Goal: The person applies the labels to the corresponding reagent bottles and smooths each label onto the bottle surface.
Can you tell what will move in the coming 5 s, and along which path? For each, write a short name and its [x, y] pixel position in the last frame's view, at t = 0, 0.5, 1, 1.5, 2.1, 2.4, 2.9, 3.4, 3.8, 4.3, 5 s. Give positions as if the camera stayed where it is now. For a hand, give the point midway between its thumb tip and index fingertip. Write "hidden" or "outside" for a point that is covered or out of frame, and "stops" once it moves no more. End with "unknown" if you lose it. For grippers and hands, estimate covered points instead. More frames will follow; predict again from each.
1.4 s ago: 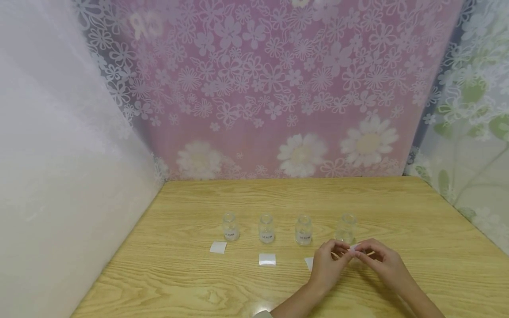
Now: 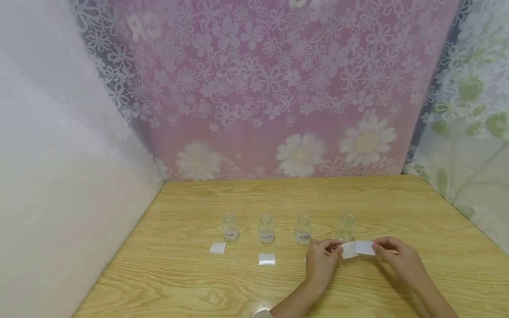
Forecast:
white label with handwriting: [365, 247] [369, 245] [369, 245] [358, 246] [353, 247] [352, 247] [353, 245] [352, 244] [352, 240] stops
white label backing paper: [348, 250] [349, 258] stops
left hand: [346, 245] [348, 253] [347, 253] [358, 249] [356, 246] [355, 244] [350, 242] [348, 240] [349, 237] stops
right hand: [376, 243] [382, 242] [381, 243] [368, 244] [359, 245] [359, 243] [364, 244] [364, 242] [364, 240] [363, 238] [360, 238]

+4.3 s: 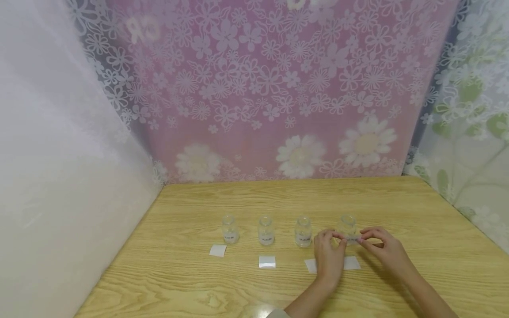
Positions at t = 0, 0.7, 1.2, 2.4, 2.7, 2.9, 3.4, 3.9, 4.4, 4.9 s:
left hand: [352, 239] [348, 238] [348, 237] [345, 229] stops
right hand: [364, 240] [360, 240] [360, 239] [356, 234] [353, 234] [355, 235] [360, 236] [354, 235] [360, 236] [358, 237]

